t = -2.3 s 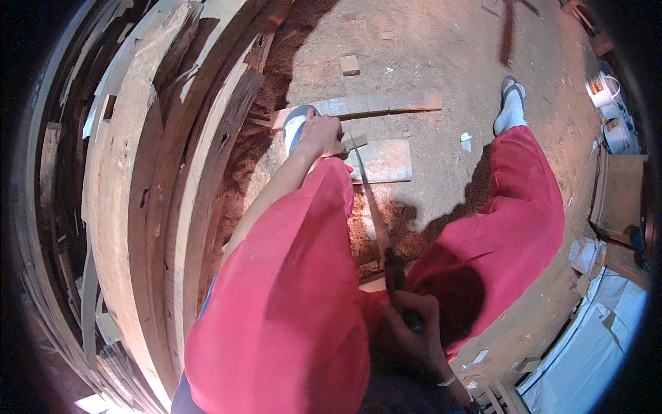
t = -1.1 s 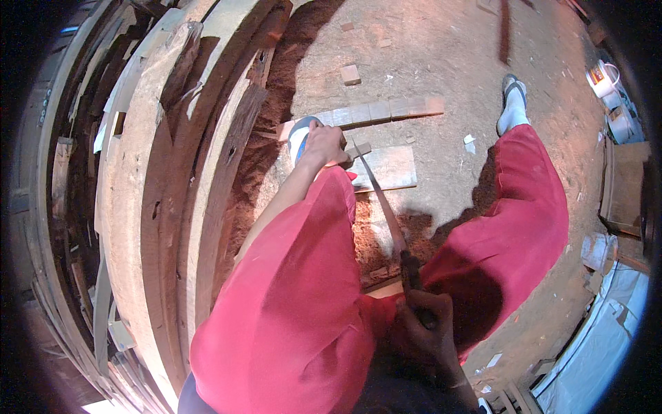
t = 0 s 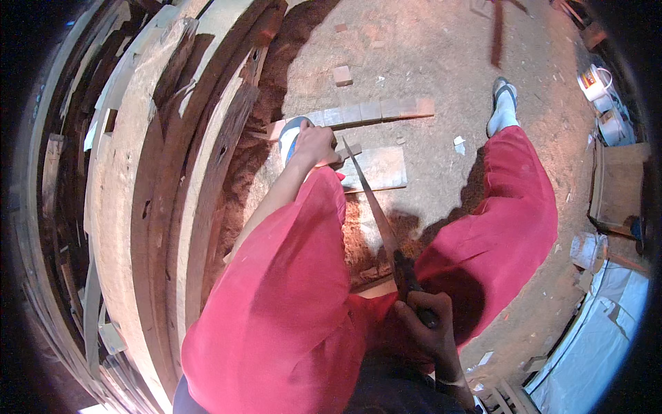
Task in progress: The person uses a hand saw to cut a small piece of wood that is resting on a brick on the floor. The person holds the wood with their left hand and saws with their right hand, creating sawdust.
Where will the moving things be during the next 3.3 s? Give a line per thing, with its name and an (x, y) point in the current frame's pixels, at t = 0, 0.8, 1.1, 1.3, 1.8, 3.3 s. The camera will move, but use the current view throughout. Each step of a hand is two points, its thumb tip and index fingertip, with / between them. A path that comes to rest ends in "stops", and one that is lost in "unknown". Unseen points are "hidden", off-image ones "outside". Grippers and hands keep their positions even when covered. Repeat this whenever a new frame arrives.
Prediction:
hand saw with dark handle: (388, 234) (369, 222) (370, 225) (372, 233) (373, 228) (376, 250)
left hand: (336, 162)/(326, 152) (336, 160)/(329, 151) (337, 161)/(329, 153) (334, 161)/(327, 154) (337, 162)/(329, 153) (324, 157)/(317, 140)
right hand: (398, 301)/(412, 318) (373, 287)/(387, 299) (375, 286)/(386, 298) (374, 301)/(383, 313) (371, 294)/(382, 305) (385, 325)/(396, 330)

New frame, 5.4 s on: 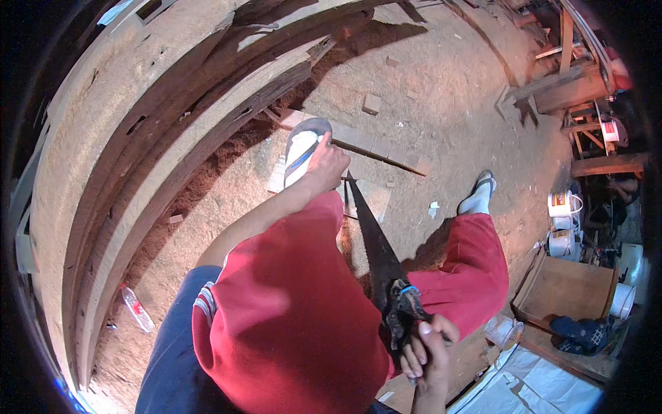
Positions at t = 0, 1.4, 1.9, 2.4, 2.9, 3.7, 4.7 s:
hand saw with dark handle: (384, 264) (405, 271) (429, 282) (375, 268) (374, 269) (374, 264) (366, 268)
small piece of wood: (344, 176) (357, 181) (353, 183) (351, 178) stops
left hand: (334, 173)/(335, 168) (348, 178)/(348, 166) (339, 182)/(338, 175) stops
right hand: (428, 324)/(434, 340) (452, 341)/(455, 350) (430, 366)/(433, 376) (373, 341)/(379, 348) (372, 337)/(380, 347) (368, 328)/(374, 341) (358, 331)/(366, 344)

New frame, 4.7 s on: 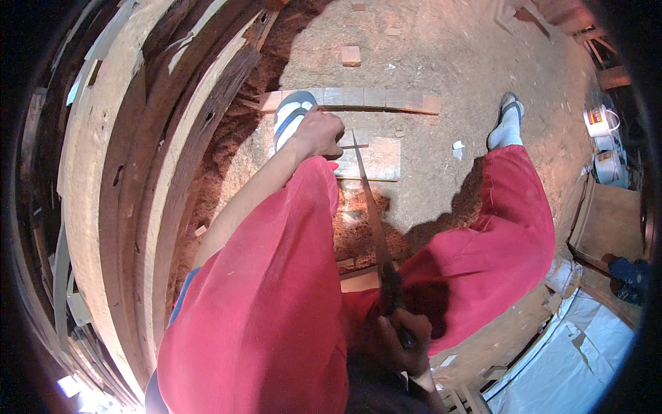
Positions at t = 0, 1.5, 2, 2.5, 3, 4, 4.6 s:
hand saw with dark handle: (380, 241) (384, 244) (376, 237) (374, 236) (379, 230) (378, 228) (379, 218)
right hand: (378, 314)/(389, 328) (386, 334)/(393, 341) (377, 313)/(386, 328) (374, 312)/(387, 329) (376, 307)/(393, 326) (377, 304)/(391, 324) (380, 295)/(389, 309)

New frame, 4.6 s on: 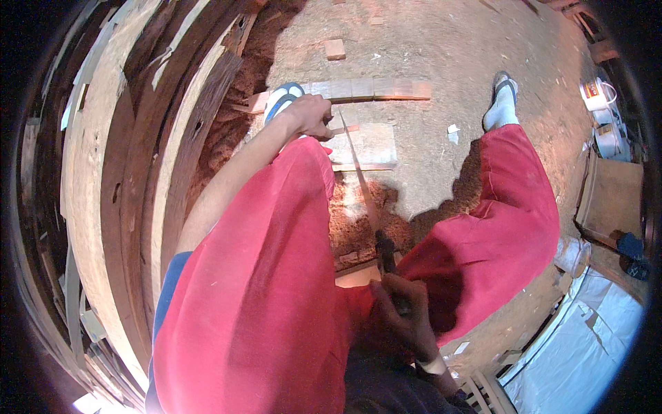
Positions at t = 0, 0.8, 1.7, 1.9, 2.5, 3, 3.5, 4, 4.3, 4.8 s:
hand saw with dark handle: (372, 211) (376, 218) (372, 216) (381, 224) (386, 232) (384, 241) (380, 226) (374, 222) (376, 225) (378, 208)
right hand: (379, 289)/(390, 303) (374, 293)/(383, 308) (378, 286)/(388, 309) (381, 296)/(395, 318) (386, 301)/(396, 323) (386, 318)/(399, 337) (382, 294)/(394, 317) (375, 293)/(389, 311) (382, 296)/(396, 317) (385, 274)/(391, 292)

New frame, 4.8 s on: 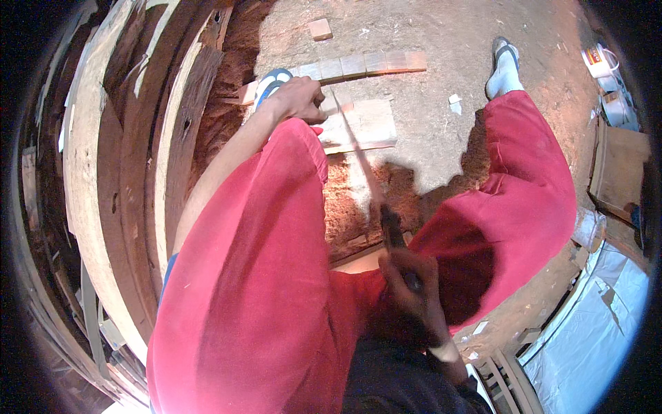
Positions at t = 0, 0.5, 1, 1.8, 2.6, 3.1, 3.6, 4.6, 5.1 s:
hand saw with dark handle: (375, 188) (378, 197) (376, 209) (369, 204) (376, 213) (372, 188) (376, 216) (381, 203) (385, 205)
right hand: (388, 259)/(396, 277) (388, 274)/(405, 296) (390, 284)/(404, 305) (381, 286)/(387, 280) (376, 281)/(383, 300) (367, 263)/(378, 278) (374, 278)/(392, 298) (377, 274)/(393, 292) (388, 278)/(392, 290)

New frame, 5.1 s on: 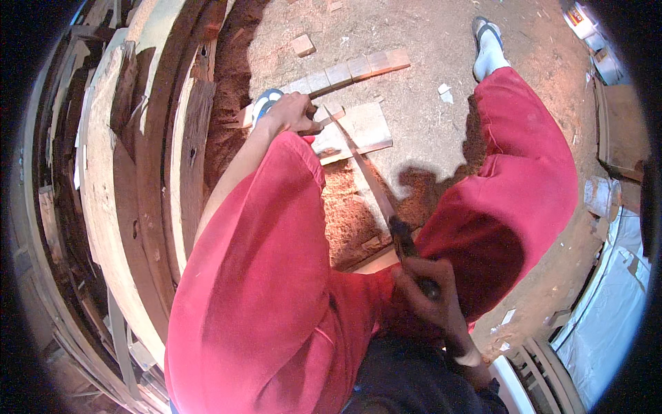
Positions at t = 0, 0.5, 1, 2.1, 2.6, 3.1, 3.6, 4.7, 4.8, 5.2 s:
hand saw with dark handle: (384, 202) (367, 185) (378, 206) (381, 198) (371, 192) (384, 198) (374, 186) (377, 194) (379, 199) (373, 201)
right hand: (394, 272)/(400, 284) (383, 247)/(389, 258) (398, 276)/(404, 258) (395, 283)/(400, 263) (394, 268)/(399, 260) (404, 270)/(411, 263) (397, 258)/(402, 247) (394, 263)/(404, 276) (393, 271)/(401, 276) (381, 268)/(384, 280)

